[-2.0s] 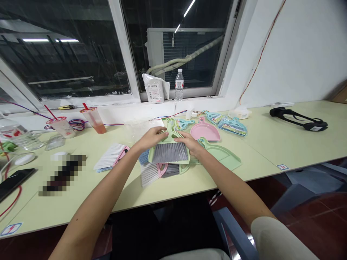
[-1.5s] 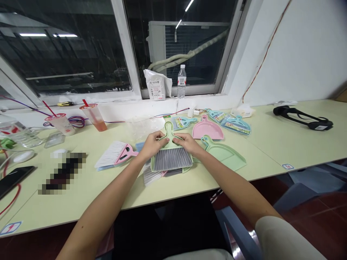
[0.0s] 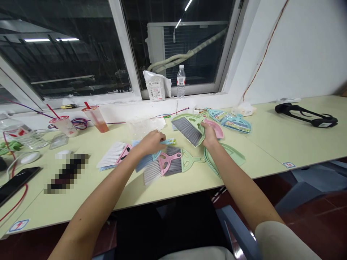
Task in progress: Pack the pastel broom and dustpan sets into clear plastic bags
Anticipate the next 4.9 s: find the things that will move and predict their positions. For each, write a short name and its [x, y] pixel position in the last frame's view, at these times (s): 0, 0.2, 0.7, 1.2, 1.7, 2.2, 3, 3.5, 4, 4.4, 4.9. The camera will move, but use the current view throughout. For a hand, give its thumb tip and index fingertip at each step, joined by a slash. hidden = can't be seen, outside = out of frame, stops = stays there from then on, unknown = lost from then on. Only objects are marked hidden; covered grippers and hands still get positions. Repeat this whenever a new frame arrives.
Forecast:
green broom and dustpan set: [190, 129] [190, 129] [185, 133] [184, 134] [183, 135] [179, 138] [177, 142] [177, 139] [168, 136] [149, 126] [131, 129]
blue hand broom: [150, 155] [159, 167] [159, 163] stops
yellow-green label card: [170, 142] [170, 142] [170, 142] [162, 135] [152, 127] [177, 141] [177, 145] [176, 141] [156, 137] [124, 130] [104, 131]
left hand: [163, 144]/[164, 143] [172, 156]/[170, 157] [155, 139]/[155, 140] unknown

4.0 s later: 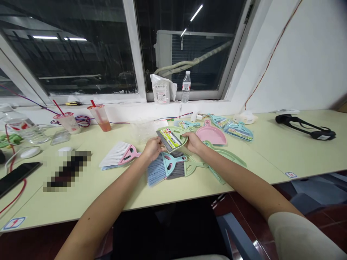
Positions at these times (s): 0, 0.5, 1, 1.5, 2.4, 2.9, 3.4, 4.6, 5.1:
green broom and dustpan set: [173, 139] [155, 128] [137, 129] [135, 130] [145, 135] [147, 135] [155, 138] [160, 141] [161, 140]
yellow-green label card: [171, 138] [146, 129] [122, 130] [117, 131] [128, 137] [130, 138] [142, 142] [151, 144] [153, 143]
clear plastic bag: [149, 129] [149, 129] [149, 129] [153, 127] [167, 129] [161, 134] [163, 139] [161, 143] [159, 142]
left hand: [162, 139]/[165, 138] [143, 130]/[145, 129] [125, 131]/[126, 131] [124, 132]/[124, 134] [135, 134]/[136, 133] [136, 134]/[138, 133] [144, 137]/[146, 136] [149, 139]/[146, 137] [152, 140]/[144, 133]
right hand: [182, 137]/[182, 132] [183, 122]/[179, 125] [165, 125]/[166, 124] [165, 120]/[167, 117] [182, 126]/[182, 120] [178, 134]/[177, 126] [178, 131]/[177, 132] [175, 131]/[172, 135] [175, 132]/[173, 136]

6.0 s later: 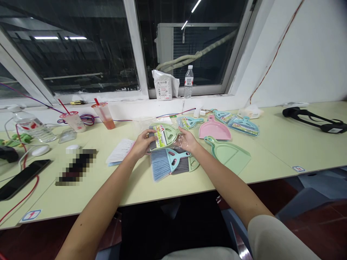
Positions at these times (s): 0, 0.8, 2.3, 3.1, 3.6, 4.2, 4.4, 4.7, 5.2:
green broom and dustpan set: [164, 136] [167, 132] [167, 145] [170, 147] [174, 154] [172, 141] stops
yellow-green label card: [160, 136] [164, 131] [164, 139] [166, 141] [163, 145] [167, 136] stops
clear plastic bag: [163, 136] [163, 133] [167, 147] [169, 149] [170, 155] [170, 143] stops
left hand: [158, 138]/[156, 132] [146, 131]/[143, 126] [152, 131]/[154, 130] [158, 137]/[156, 135] [162, 139]/[160, 136] [155, 132]/[155, 133] [155, 132]/[155, 132] [154, 133]/[153, 133] [154, 132]/[152, 133]
right hand: [178, 128]/[175, 131] [182, 127]/[184, 128] [177, 130]/[178, 130] [177, 132]/[176, 131] [164, 138]/[164, 139] [180, 127]/[184, 131] [181, 126]/[185, 131] [179, 127]/[184, 129] [179, 129]/[183, 130]

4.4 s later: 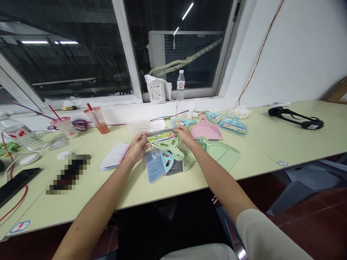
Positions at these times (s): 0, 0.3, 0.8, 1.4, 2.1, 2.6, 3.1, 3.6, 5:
green broom and dustpan set: [165, 142] [168, 143] [166, 141] [152, 128] [163, 131] [157, 137] [159, 134] [181, 122] [179, 123]
yellow-green label card: [161, 136] [163, 137] [163, 138] [147, 126] [158, 131] [151, 139] [154, 134] [177, 122] [175, 123]
clear plastic bag: [164, 144] [165, 144] [164, 143] [153, 131] [163, 133] [157, 137] [159, 134] [181, 123] [179, 124]
left hand: [148, 135]/[149, 135] [148, 136]/[147, 136] [147, 135]/[146, 136] [139, 132]/[137, 133] [155, 140]/[155, 139] [151, 139]/[151, 137] [149, 135]/[149, 136] [144, 136]/[144, 136] [160, 150]/[162, 148]
right hand: [174, 129]/[178, 133] [172, 129]/[177, 131] [172, 131]/[176, 132] [174, 136]/[173, 128] [174, 129]/[175, 129] [168, 131]/[169, 132] [170, 131]/[173, 130] [188, 119]/[188, 117] [183, 121]/[185, 122]

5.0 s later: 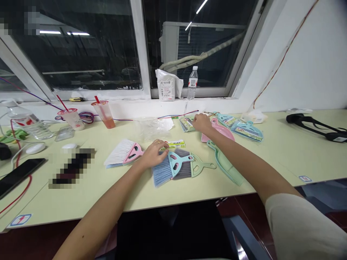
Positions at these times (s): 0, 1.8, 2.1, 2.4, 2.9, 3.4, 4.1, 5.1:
clear plastic bag: [154, 127] [154, 127] [154, 127] [154, 127] [162, 128] [163, 132] [166, 135] [169, 159]
left hand: [169, 151]/[170, 149] [170, 150]/[169, 153] [163, 145]/[162, 149] [159, 141]/[160, 141] [138, 126]/[145, 130] [153, 137]/[145, 129] [150, 131]/[157, 136] [159, 143]/[155, 138]

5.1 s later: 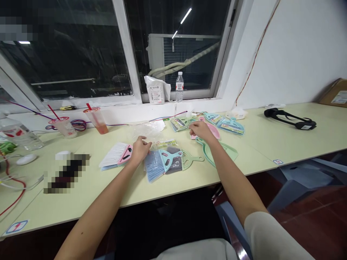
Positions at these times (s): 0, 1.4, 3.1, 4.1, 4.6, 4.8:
clear plastic bag: [161, 157] [164, 168] stops
green dustpan: [225, 152] [173, 138] [184, 121] [170, 143] [168, 148] [167, 148]
green hand broom with grey bristles: [183, 160] [183, 160] [198, 148] [167, 142] [167, 146] [167, 147]
left hand: [151, 143]/[147, 139] [148, 135]/[152, 137] [201, 132]/[201, 130] [167, 125]/[165, 126] [164, 136]/[163, 138] [164, 137]/[162, 139]
right hand: [190, 128]/[190, 131] [180, 126]/[179, 125] [196, 121]/[196, 121] [173, 136]/[170, 131] [170, 136]/[167, 135] [170, 137]/[167, 135]

